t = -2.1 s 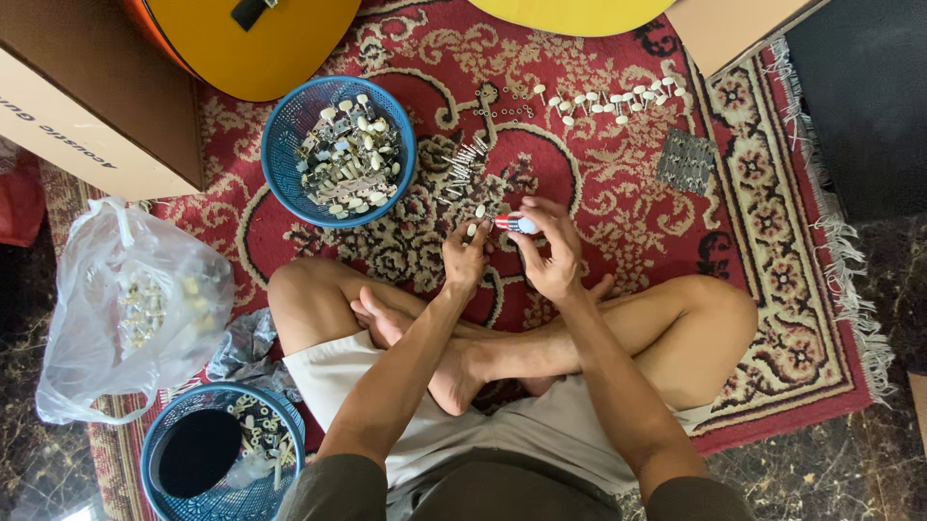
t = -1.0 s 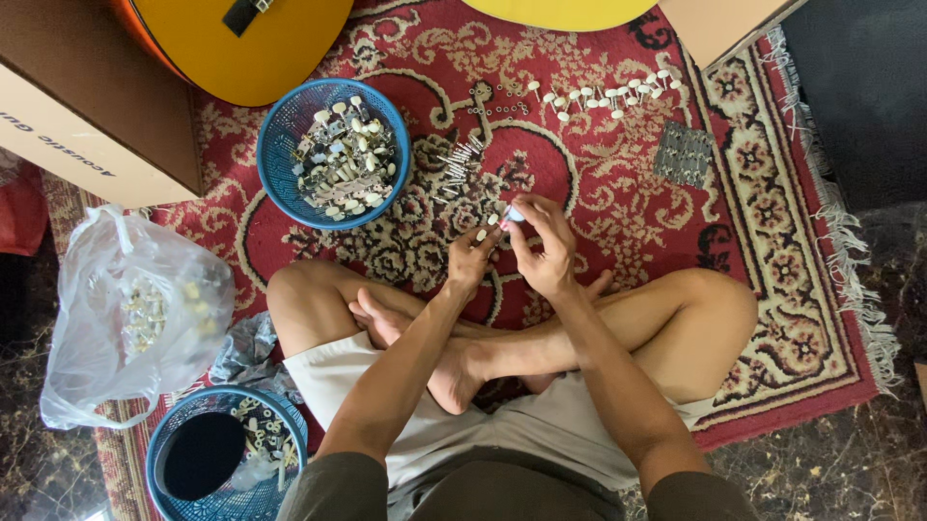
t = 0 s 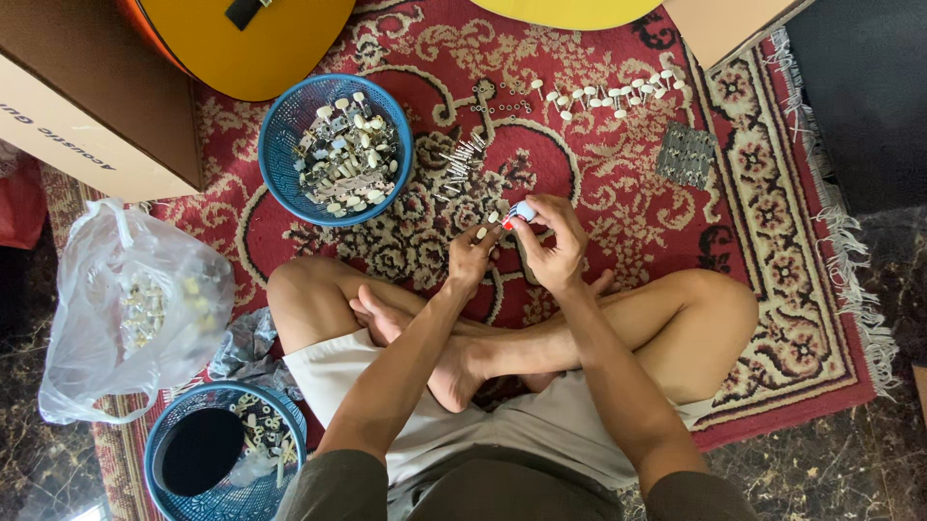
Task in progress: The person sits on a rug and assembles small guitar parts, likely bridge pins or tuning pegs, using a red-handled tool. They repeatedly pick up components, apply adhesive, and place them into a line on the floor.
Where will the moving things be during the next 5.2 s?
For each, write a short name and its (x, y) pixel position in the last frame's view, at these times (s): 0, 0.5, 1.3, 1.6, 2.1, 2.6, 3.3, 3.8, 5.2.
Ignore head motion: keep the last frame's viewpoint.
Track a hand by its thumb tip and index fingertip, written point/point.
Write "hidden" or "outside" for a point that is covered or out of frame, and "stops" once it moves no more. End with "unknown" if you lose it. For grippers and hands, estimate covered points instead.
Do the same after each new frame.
stars-and-stripes screwdriver: (516, 216) (516, 215) (519, 215) (526, 213) (545, 209) (549, 206) (529, 210) (518, 217) (509, 269)
right hand: (515, 219)/(529, 198) (516, 219)/(524, 198) (519, 220)/(527, 195) (532, 220)/(547, 192) (565, 203)/(586, 182) (571, 200)/(594, 185) (536, 212)/(556, 189) (521, 223)/(536, 202) (510, 246)/(512, 235)

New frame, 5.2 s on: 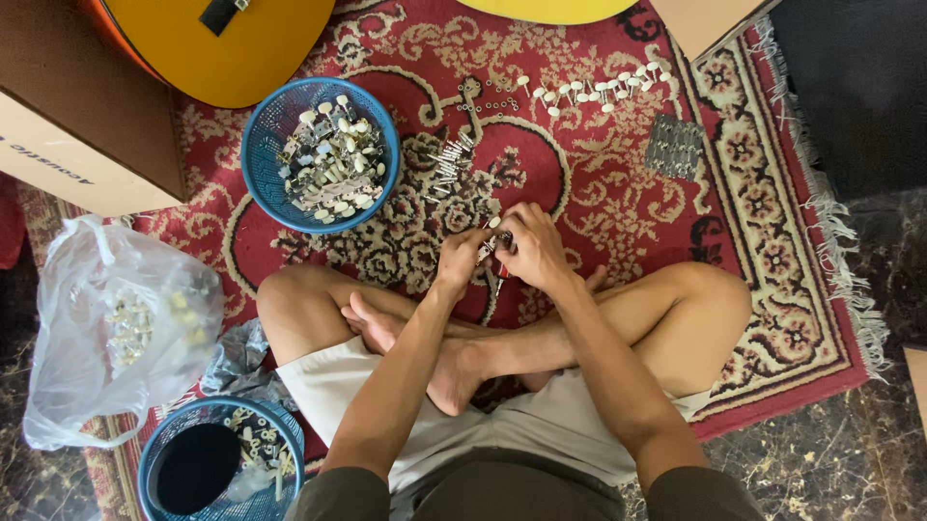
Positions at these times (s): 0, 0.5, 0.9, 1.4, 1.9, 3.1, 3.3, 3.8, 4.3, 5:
metal guitar tuner plate: (488, 245) (452, 224) (446, 222) (425, 220) (422, 225) (478, 235) (481, 238) (479, 240) (479, 234) (482, 225)
cream-headed tuning peg: (494, 223) (441, 207) (437, 206) (411, 208) (405, 213) (485, 219) (486, 223) (507, 205) (522, 191) (682, 65)
small metal string post: hidden (481, 228) (481, 228) (481, 228) (461, 204) hidden hidden hidden hidden hidden
left hand: (491, 232)/(495, 235) (440, 217)/(450, 216) (436, 219)/(448, 214) (412, 218)/(421, 216) (410, 226)/(419, 222) (469, 220)/(480, 248) (471, 221)/(480, 252) (466, 217)/(484, 231) (461, 217)/(486, 225) (463, 208)/(488, 215)
right hand: (503, 245)/(504, 234) (493, 133)/(494, 127) (481, 99)/(483, 95) (500, 223)/(483, 214) (461, 214)/(468, 203) (486, 227)/(493, 217) (487, 229)/(494, 225) (509, 208)/(505, 204) (527, 201)/(524, 201) (685, 72)/(686, 70)

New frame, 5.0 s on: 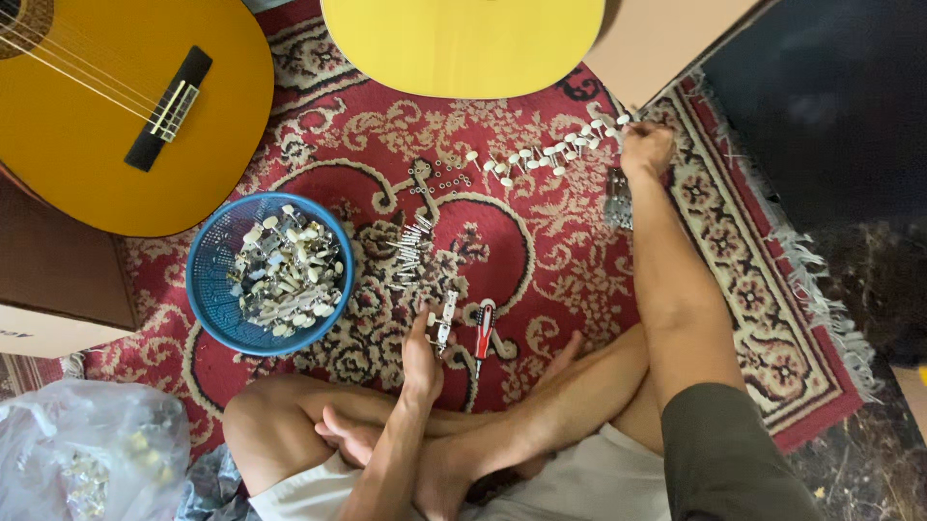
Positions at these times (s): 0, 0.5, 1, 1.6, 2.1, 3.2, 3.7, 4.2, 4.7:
metal guitar tuner plate: (446, 320) (444, 318) (417, 326) (419, 315) (431, 314) (437, 319) (445, 323) stops
left hand: (425, 307)/(452, 308) (428, 308)/(449, 307) (391, 320)/(417, 309) (392, 310)/(416, 296) (409, 305)/(422, 291) (425, 312)/(441, 300) (432, 314)/(450, 322) (433, 317)/(446, 336) (436, 320)/(449, 339)
right hand: (628, 127)/(629, 124) (612, 139)/(625, 136) (463, 332)/(475, 312) (496, 344)/(483, 332) (490, 342)/(483, 324) (492, 366)/(476, 327) (484, 351)/(474, 339) (484, 357)/(475, 339) (480, 368)/(468, 350)

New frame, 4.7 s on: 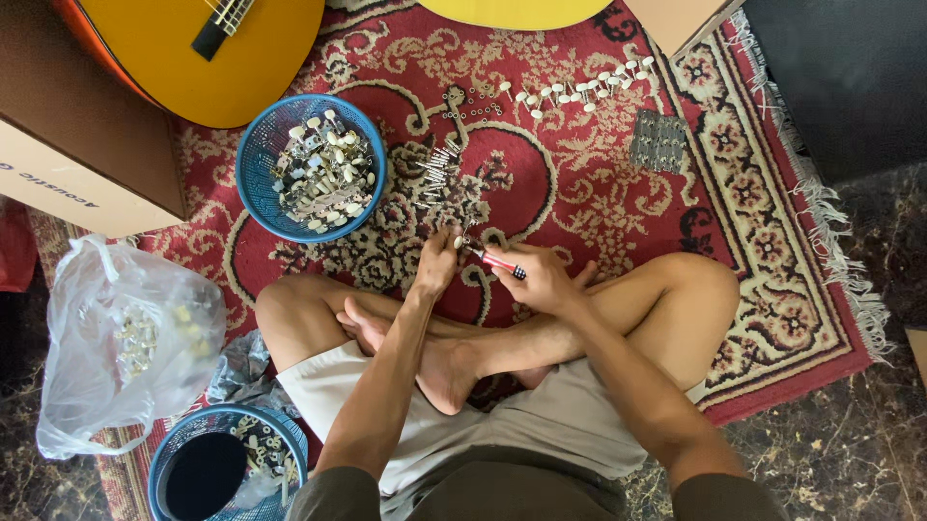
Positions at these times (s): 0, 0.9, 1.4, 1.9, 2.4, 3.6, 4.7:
stars-and-stripes screwdriver: (497, 262) (493, 260) (494, 263) (491, 259) (497, 259) (473, 235) (463, 230)
right hand: (494, 265)/(485, 249) (492, 261)/(483, 244) (488, 267)/(477, 248) (494, 265)/(509, 271) (504, 261)/(513, 262) (476, 240)/(474, 216) (462, 237)/(464, 214)

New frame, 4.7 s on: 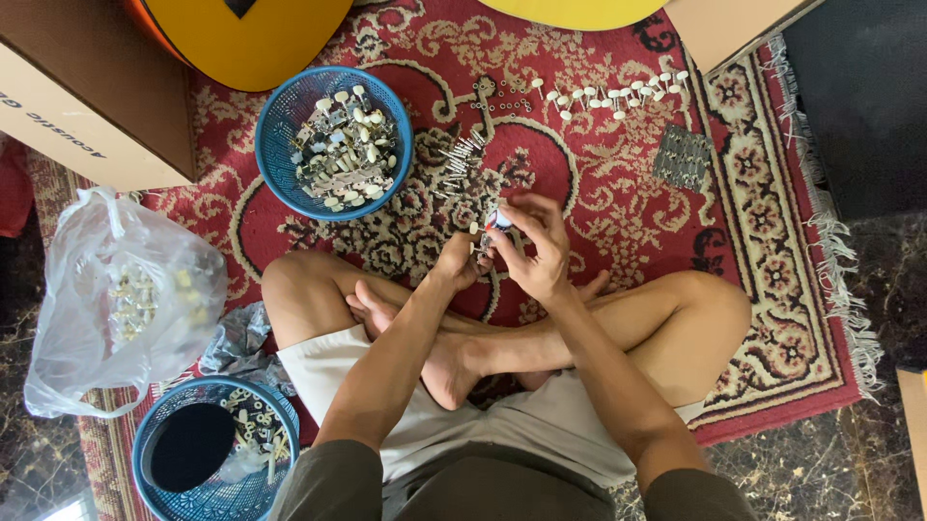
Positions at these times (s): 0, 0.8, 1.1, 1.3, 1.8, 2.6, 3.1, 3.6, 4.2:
right hand: (493, 229)/(499, 207) (508, 233)/(511, 203) (505, 229)/(512, 205) (496, 230)/(508, 209) (513, 225)/(519, 203) (514, 223)/(522, 202) (506, 227)/(509, 211) (499, 233)/(512, 209) (504, 227)/(515, 204)

